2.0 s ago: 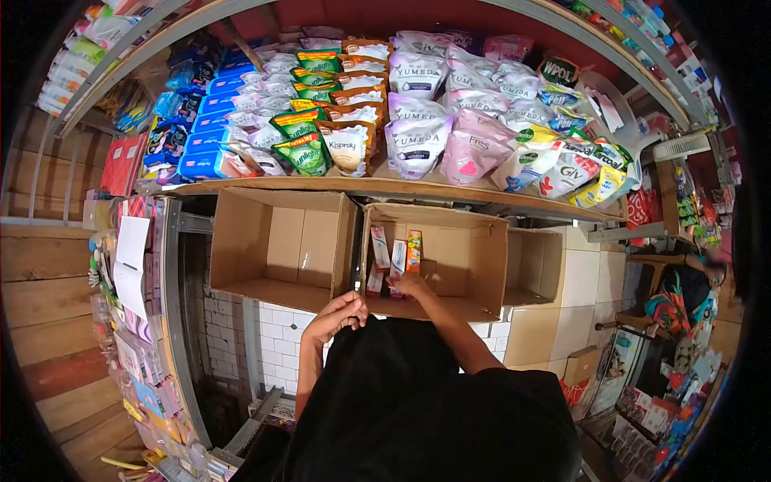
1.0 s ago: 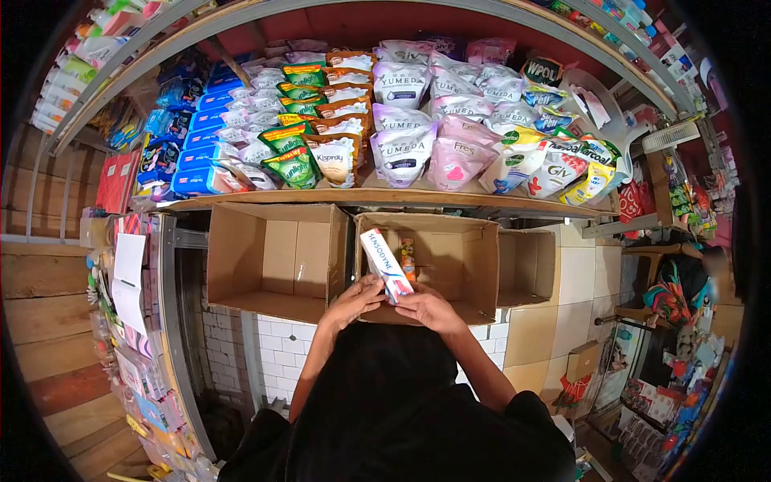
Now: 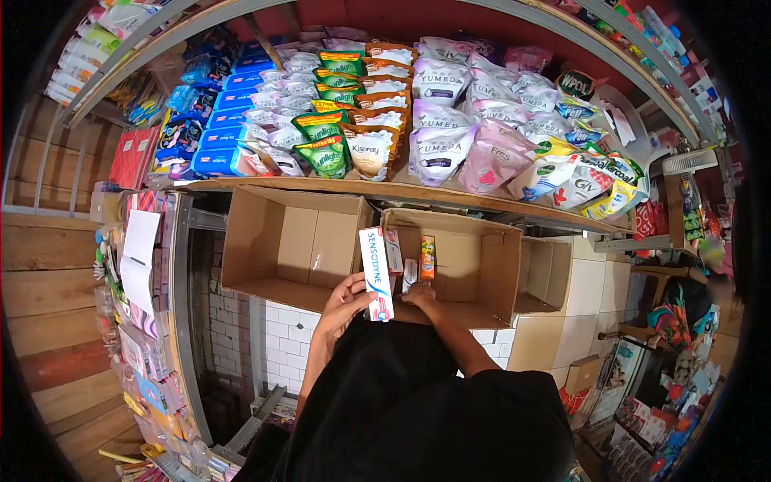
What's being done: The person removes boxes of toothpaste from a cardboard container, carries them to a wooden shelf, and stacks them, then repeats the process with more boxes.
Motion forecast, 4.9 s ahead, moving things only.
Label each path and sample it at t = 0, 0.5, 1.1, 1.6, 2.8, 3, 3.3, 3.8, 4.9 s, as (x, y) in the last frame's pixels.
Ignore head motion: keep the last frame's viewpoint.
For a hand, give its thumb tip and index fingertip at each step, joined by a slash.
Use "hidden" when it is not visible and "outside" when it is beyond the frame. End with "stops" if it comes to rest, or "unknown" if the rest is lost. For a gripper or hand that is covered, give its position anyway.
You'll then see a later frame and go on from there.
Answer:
white Sensodyne toothpaste box: (376, 274) (385, 275) (385, 266) (360, 266) (287, 394) (273, 429) (270, 460) (250, 475) outside
white Sensodyne toothpaste box: (410, 275) (413, 284) (415, 267) (386, 265) (283, 386) (266, 423) (255, 459) (233, 478) outside
left hand: (374, 295)/(373, 276) (383, 294)/(382, 275) (380, 286)/(380, 267) (352, 288)/(356, 266) (299, 410)/(287, 396) (286, 442)/(276, 431) (281, 468)/(272, 460) (254, 477)/(254, 475) outside
right hand: (396, 297)/(413, 287) (409, 285)/(410, 284) (417, 296)/(412, 286) (379, 301)/(386, 281) (316, 401)/(305, 376) (298, 431)/(285, 411) (281, 460)/(267, 445) (245, 468)/(237, 462) outside

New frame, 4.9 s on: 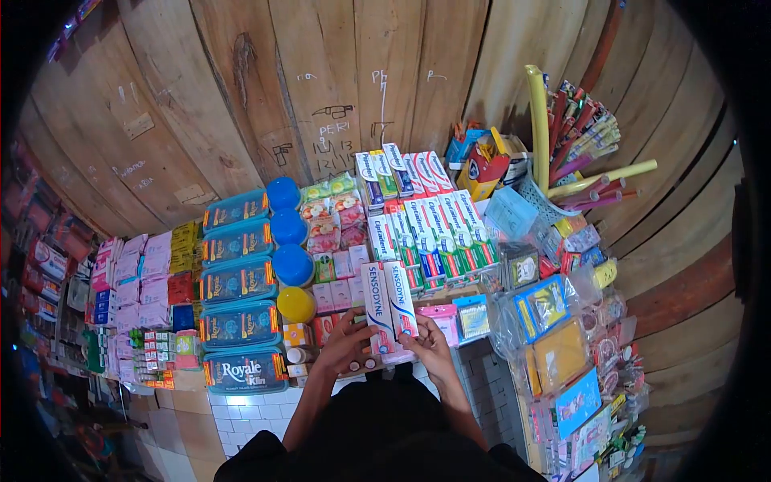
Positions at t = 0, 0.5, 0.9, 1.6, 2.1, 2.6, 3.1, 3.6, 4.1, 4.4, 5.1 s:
white Sensodyne toothpaste box: (377, 308) (377, 285) (373, 275) (370, 272) (377, 273) (397, 263) (392, 242) (389, 233) stops
white Sensodyne toothpaste box: (401, 302) (399, 274) (397, 261) (388, 234) (388, 228) (388, 228) hidden hidden hidden hidden hidden
left hand: (374, 328)/(370, 311) (374, 303)/(371, 292) (370, 290)/(368, 279) (367, 288)/(363, 277) (374, 295)/(372, 279) (388, 283)/(389, 272) (384, 285)/(382, 270) (385, 284)/(383, 268) (386, 282)/(384, 264) (388, 284)/(383, 267) (419, 354)/(418, 360)
right hand: (403, 337)/(409, 318) (401, 315)/(414, 297) (413, 307)/(414, 282) (403, 274)/(399, 255) (398, 314)/(400, 281) (411, 311)/(408, 282) (412, 284)/(406, 256) (404, 274)/(403, 248) (403, 271)/(403, 247) (405, 272)/(405, 246) (424, 364)/(423, 368)

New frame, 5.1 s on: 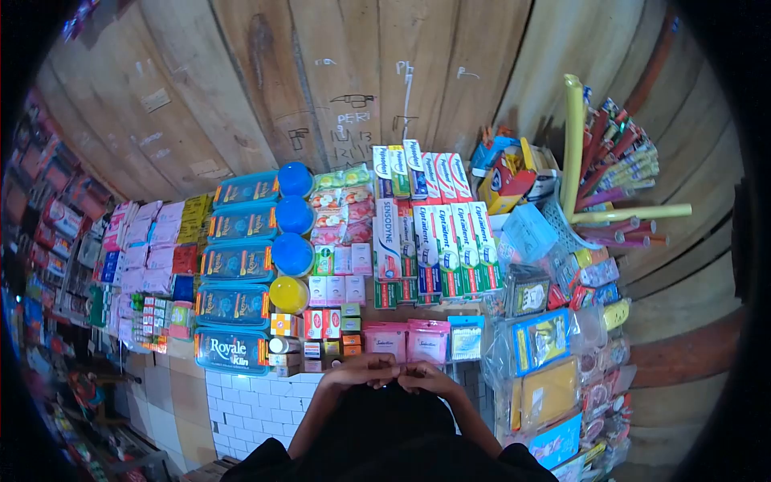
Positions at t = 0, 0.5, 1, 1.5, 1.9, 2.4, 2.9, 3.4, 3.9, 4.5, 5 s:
left hand: (395, 371)/(394, 377) (393, 406)/(383, 403) (387, 444)/(383, 436) (337, 449)/(334, 439) (323, 479)/(325, 473) outside outside outside outside outside outside
right hand: (400, 380)/(400, 384) (385, 405)/(390, 415) (354, 444)/(351, 448) (290, 470)/(283, 466) (263, 475)/(260, 468) outside outside outside outside outside outside

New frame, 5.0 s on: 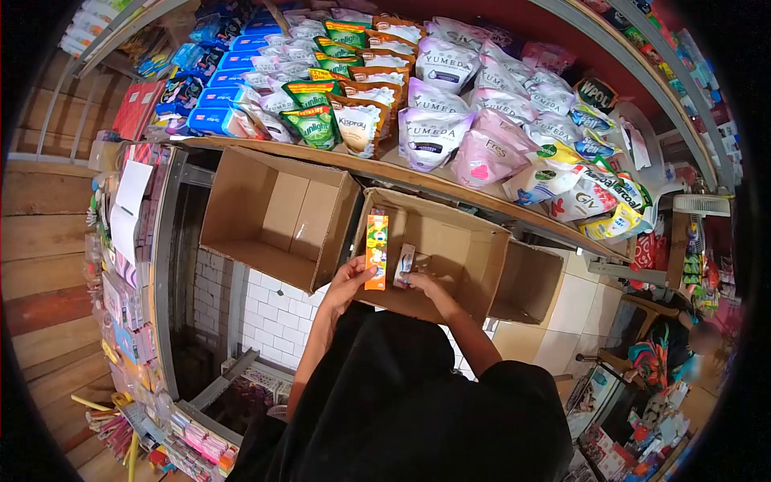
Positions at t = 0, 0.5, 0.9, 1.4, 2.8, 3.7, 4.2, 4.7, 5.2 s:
orange toothpaste box: (376, 252) (363, 263) (366, 265) (347, 277) (194, 414) (192, 471) (198, 477) stops
white Sensodyne toothpaste box: (404, 265) (404, 263) (401, 260) (379, 271) (189, 396) (183, 457) (192, 468) (192, 474) (195, 477)
left hand: (375, 268)/(378, 260) (364, 278)/(367, 270) (365, 279)/(369, 270) (348, 294)/(352, 280) (200, 418)/(202, 408) (194, 469)/(195, 467) (198, 475)/(202, 474) stops
right hand: (399, 284)/(406, 278) (398, 281)/(405, 275) (402, 282)/(403, 273) (382, 302)/(382, 282) (198, 405)/(192, 394) (178, 457)/(176, 455) (183, 467)/(183, 467) (184, 468)/(183, 476) (186, 473)/(185, 479)

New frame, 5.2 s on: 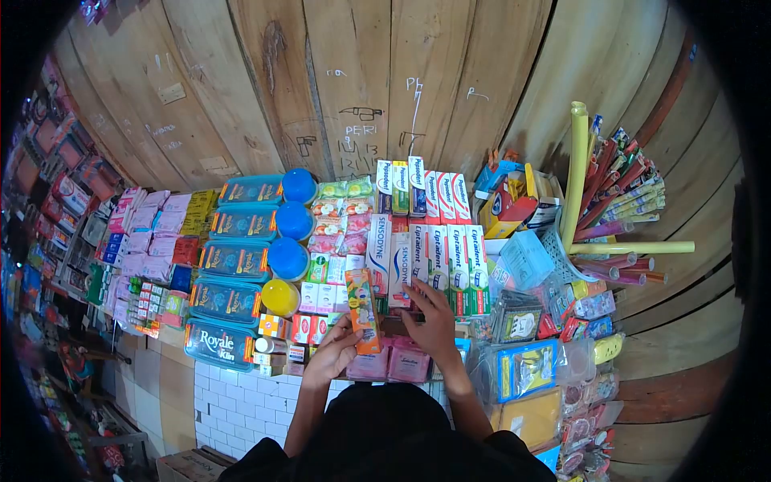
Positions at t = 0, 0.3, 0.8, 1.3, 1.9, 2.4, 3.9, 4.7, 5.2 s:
orange toothpaste box: (364, 311) (365, 310) (378, 320) (423, 313) (423, 271) (424, 254) (423, 270) hidden hidden
white Sensodyne toothpaste box: (401, 270) (400, 256) (401, 254) (401, 254) (401, 254) (401, 254) (401, 254) hidden hidden
left hand: (361, 334)/(363, 312) (360, 331)/(363, 310) (372, 343)/(377, 320) (411, 338)/(420, 324) (398, 338)/(408, 320) (399, 339)/(408, 322) (349, 451)/(349, 444) (304, 453)/(310, 444) outside/(317, 477)
right hand: (406, 312)/(409, 286) (402, 297)/(408, 272) (398, 347)/(406, 307) (417, 356)/(431, 320) (421, 311)/(435, 284) (422, 294)/(435, 268) (332, 465)/(323, 470) (235, 454)/(232, 449) outside

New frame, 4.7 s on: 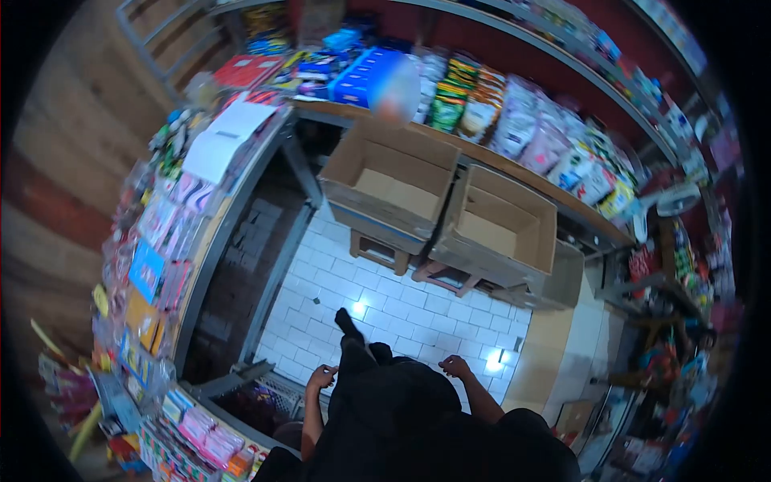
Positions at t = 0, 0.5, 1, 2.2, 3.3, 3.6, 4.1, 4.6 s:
white and pink Sensodyne box: hidden (455, 219) (455, 219) (469, 206) (468, 182) (463, 184) (466, 188) (472, 185)
white and pink Sensodyne box: hidden (447, 239) (447, 239) (447, 239) (444, 241) (455, 235) (459, 236) (491, 211)
left hand: (339, 367)/(332, 372) (361, 318)/(352, 319) (384, 265)/(378, 270) (462, 213)/(466, 224) (470, 205)/(464, 203) (466, 207)/(459, 205) (467, 211)/(461, 209) (471, 206)/(466, 205)
right hand: (437, 364)/(443, 366) (442, 317)/(444, 320) (484, 211)/(481, 215) (468, 228)/(467, 230) (445, 245)/(447, 243) (452, 242)/(449, 236) (463, 250)/(468, 238) (493, 220)/(501, 213)

